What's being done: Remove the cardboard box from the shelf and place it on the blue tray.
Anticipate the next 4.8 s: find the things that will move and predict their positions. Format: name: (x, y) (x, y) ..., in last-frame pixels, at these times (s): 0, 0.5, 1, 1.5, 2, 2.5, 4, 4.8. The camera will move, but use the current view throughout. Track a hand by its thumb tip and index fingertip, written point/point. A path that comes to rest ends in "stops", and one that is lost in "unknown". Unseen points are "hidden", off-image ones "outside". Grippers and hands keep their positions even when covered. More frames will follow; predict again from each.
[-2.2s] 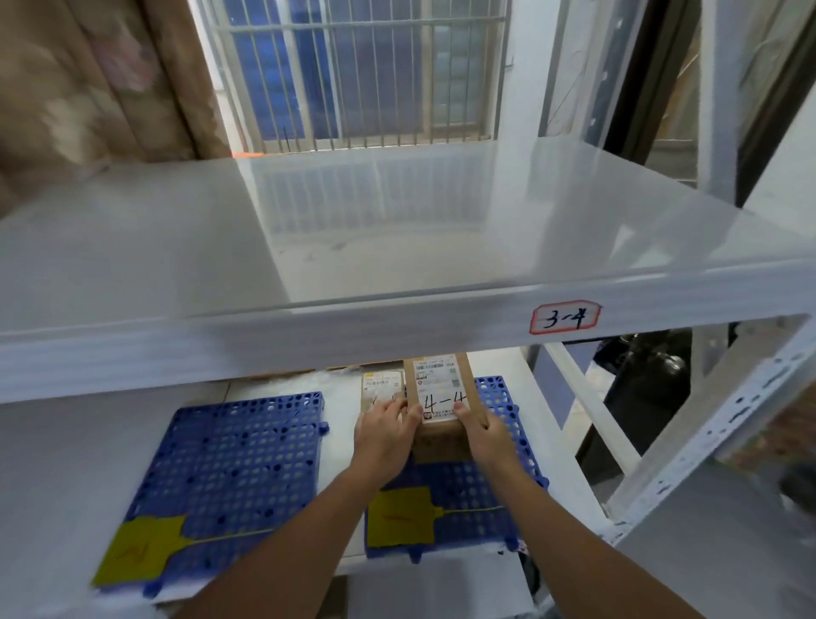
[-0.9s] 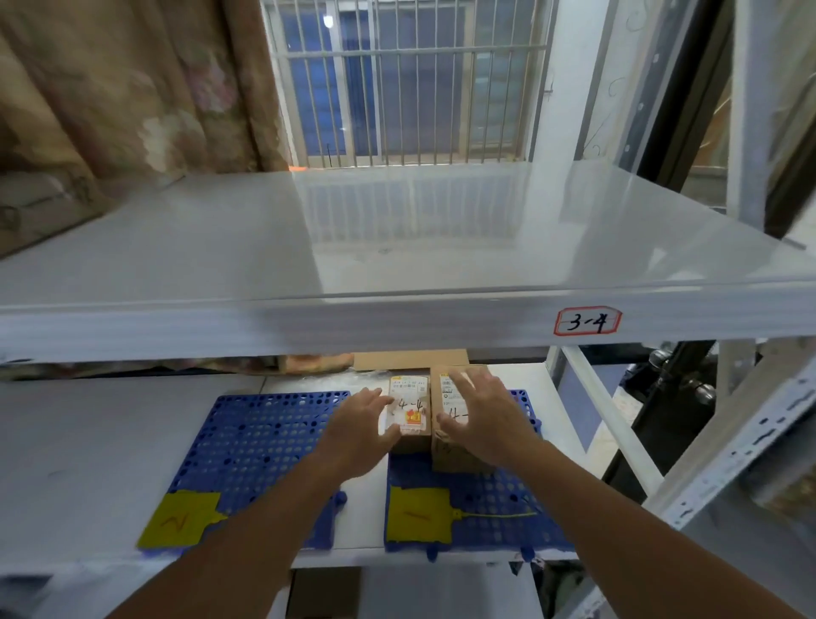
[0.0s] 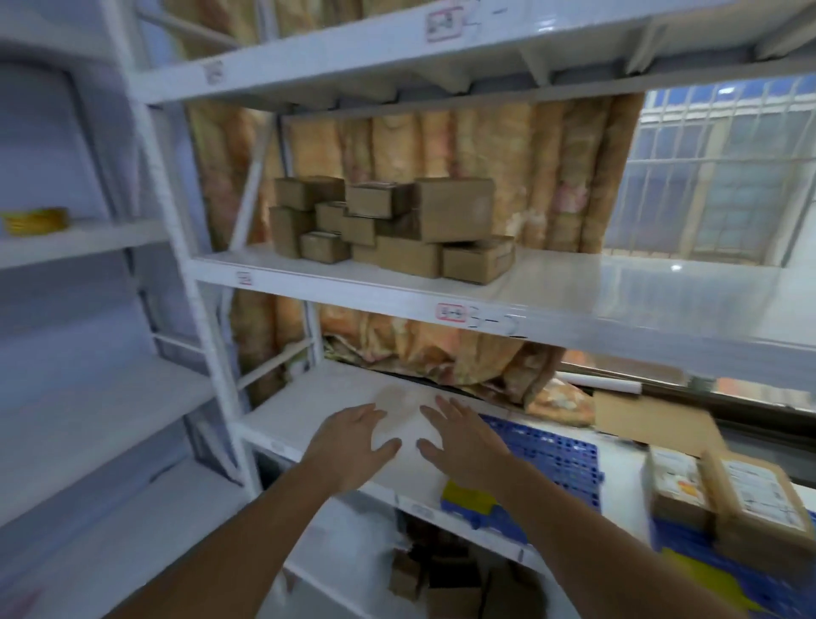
small cardboard box with yellow-red sticker: (309, 193) (309, 193) (309, 193) (309, 193) (309, 193) (311, 192) (339, 304) (455, 483)
left hand: (399, 436)/(383, 406) (258, 371)/(248, 364) (215, 282)/(209, 274) (213, 237)/(215, 230) (260, 185)/(267, 183) (274, 166)/(291, 205) (300, 304)/(318, 280) (423, 467)/(448, 441)
right hand: (416, 435)/(422, 396) (273, 373)/(282, 345) (227, 284)/(230, 259) (224, 240)/(230, 222) (273, 173)/(298, 151) (277, 177)/(318, 209) (303, 304)/(322, 287) (431, 481)/(469, 478)

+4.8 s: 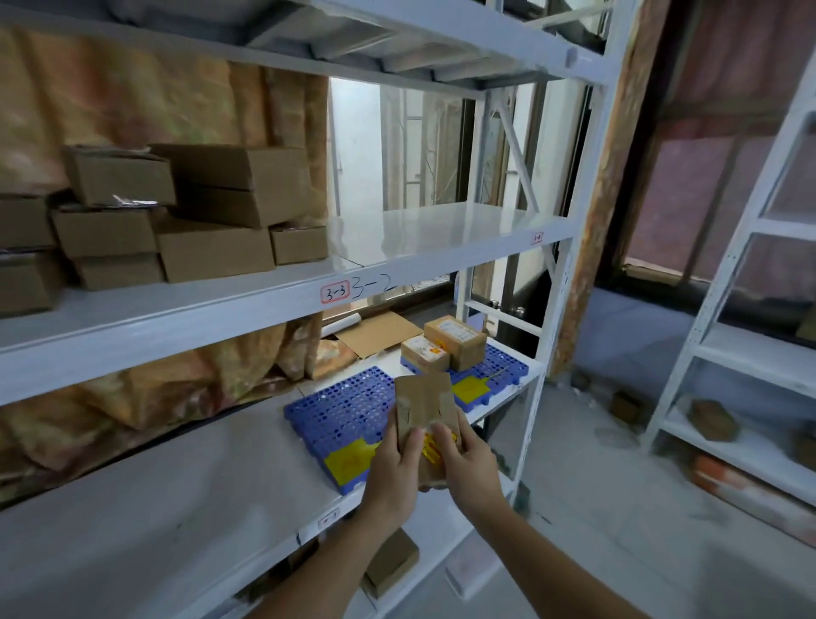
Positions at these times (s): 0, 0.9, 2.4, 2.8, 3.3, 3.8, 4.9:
small cardboard box with yellow-red sticker: (426, 421) (482, 364) (433, 336) (432, 339) (431, 337) (434, 333) (438, 339)
left hand: (418, 425)/(404, 397) (482, 361)/(466, 352) (429, 330)/(417, 342) (427, 332)/(416, 345) (429, 332)/(416, 347) (434, 330)/(413, 345) (438, 362)/(418, 353)
right hand: (434, 425)/(442, 403) (494, 356)/(487, 351) (446, 340)/(438, 327) (444, 341)/(435, 331) (447, 343)/(438, 329) (451, 341)/(441, 327) (452, 363)/(437, 346)

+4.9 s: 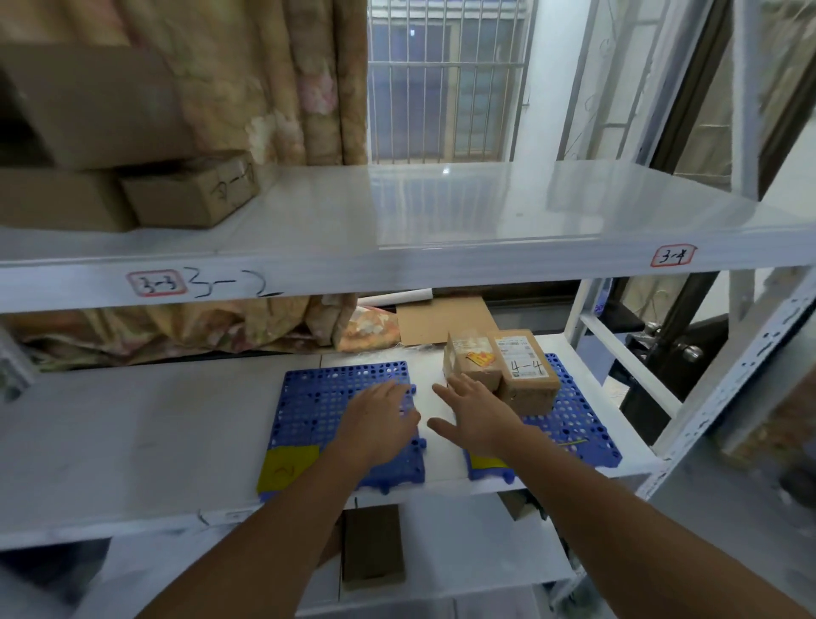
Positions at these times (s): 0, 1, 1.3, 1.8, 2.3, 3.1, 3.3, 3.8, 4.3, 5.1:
left hand: (414, 405)/(405, 379) (162, 544)/(152, 487) outside outside outside outside outside outside outside outside
right hand: (429, 416)/(435, 379) (204, 536)/(200, 463) outside outside outside outside outside outside outside outside

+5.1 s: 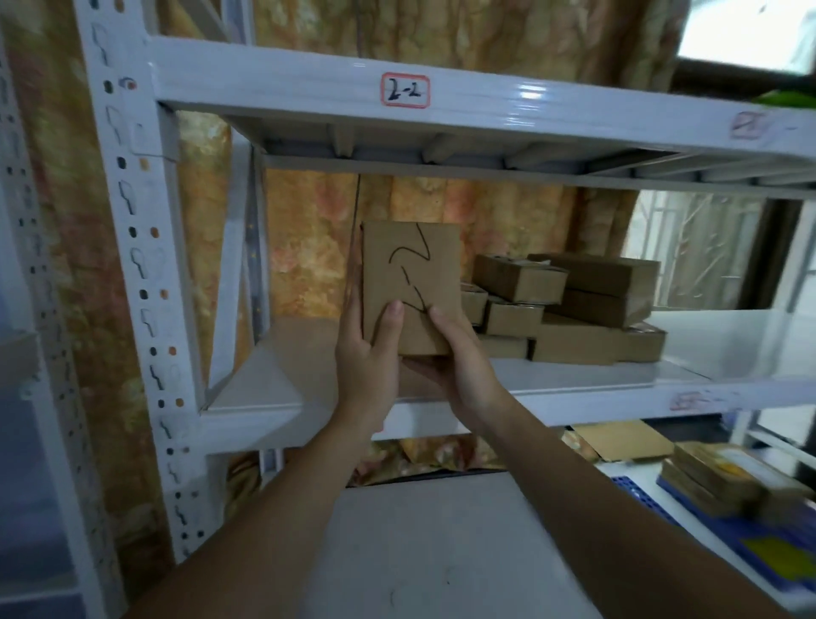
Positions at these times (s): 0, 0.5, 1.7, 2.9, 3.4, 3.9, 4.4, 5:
plain cardboard box marked 2-2: (412, 287) (733, 412) (783, 524) (577, 499) (579, 507) (571, 494) stops
left hand: (395, 298)/(367, 262) (760, 446)/(692, 392) (772, 521)/(756, 506) (591, 495)/(571, 493) (588, 493)/(554, 499) (589, 488)/(561, 473) (571, 501)/(534, 474) (471, 513)/(432, 483)
right hand: (426, 309)/(424, 294) (811, 454)/(772, 422) outside/(814, 535) (601, 492)/(594, 506) (604, 483)/(592, 507) (618, 484)/(606, 463) (588, 497)/(566, 455) (488, 507)/(464, 450)

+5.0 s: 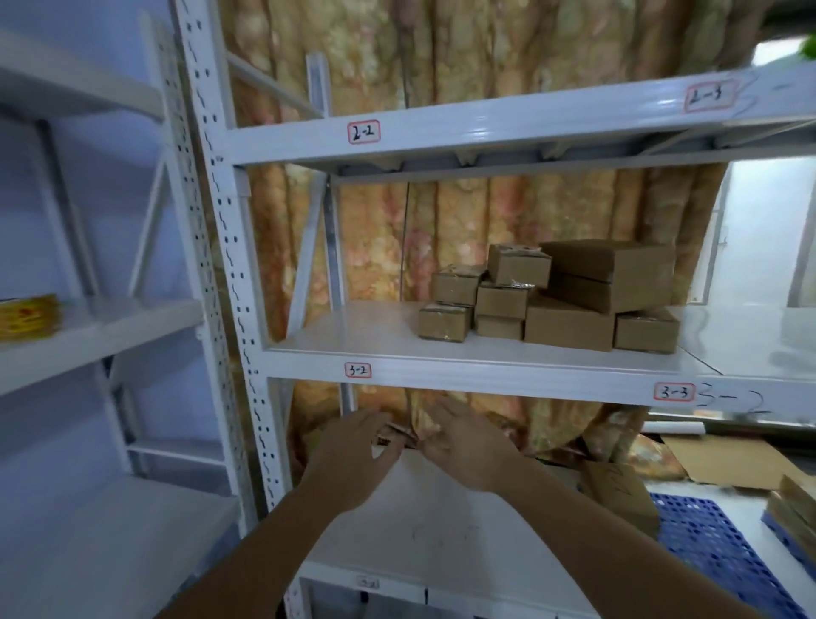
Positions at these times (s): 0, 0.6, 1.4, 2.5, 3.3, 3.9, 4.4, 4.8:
small labeled cardboard box marked 4-3: (519, 265) (519, 265) (502, 265) (503, 236) outside outside outside outside
left hand: (402, 436)/(391, 417) (415, 308)/(411, 298) (469, 237)/(470, 232) (477, 251)/(475, 235) outside/(807, 352) outside outside outside
right hand: (422, 438)/(424, 399) (423, 310)/(426, 285) (495, 239)/(515, 220) (495, 251)/(511, 233) outside outside outside outside

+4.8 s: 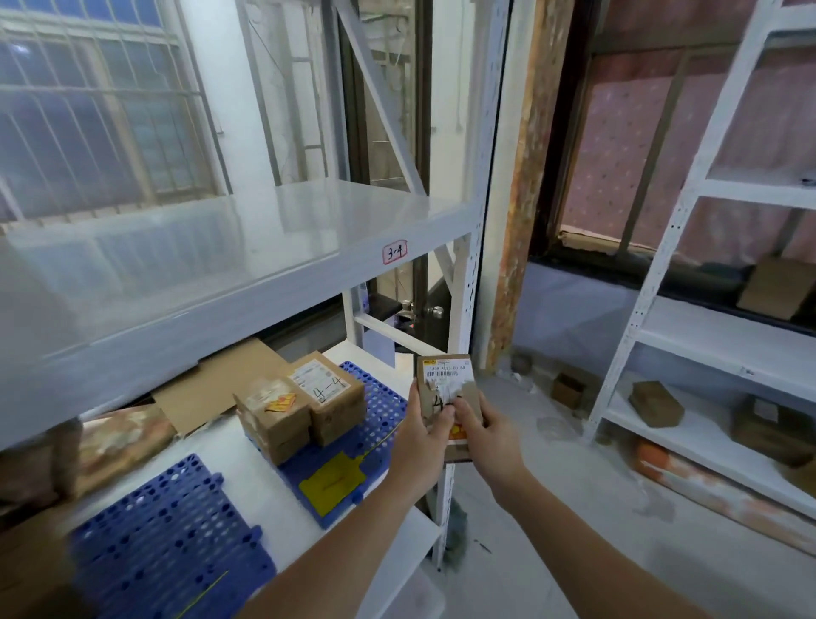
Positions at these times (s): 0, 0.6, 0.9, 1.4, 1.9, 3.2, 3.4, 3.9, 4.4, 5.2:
small labeled cardboard box marked 4-3: (447, 401) (401, 377) (391, 360) (365, 352) (352, 367) (347, 364) (347, 364) (347, 364) (347, 364) hidden
left hand: (453, 403)/(424, 375) (411, 373)/(387, 367) (388, 365)/(371, 365) (370, 344)/(348, 348) (369, 360)/(340, 357) (347, 376)/(317, 366) (342, 399)/(305, 386) (269, 492)/(203, 499) outside unknown
right hand: (457, 402)/(452, 392) (414, 364)/(406, 365) (402, 348)/(403, 352) (375, 338)/(371, 344) (362, 350)/(360, 361) (362, 365)/(350, 340) (359, 383)/(344, 355) (298, 465)/(259, 421) outside unknown

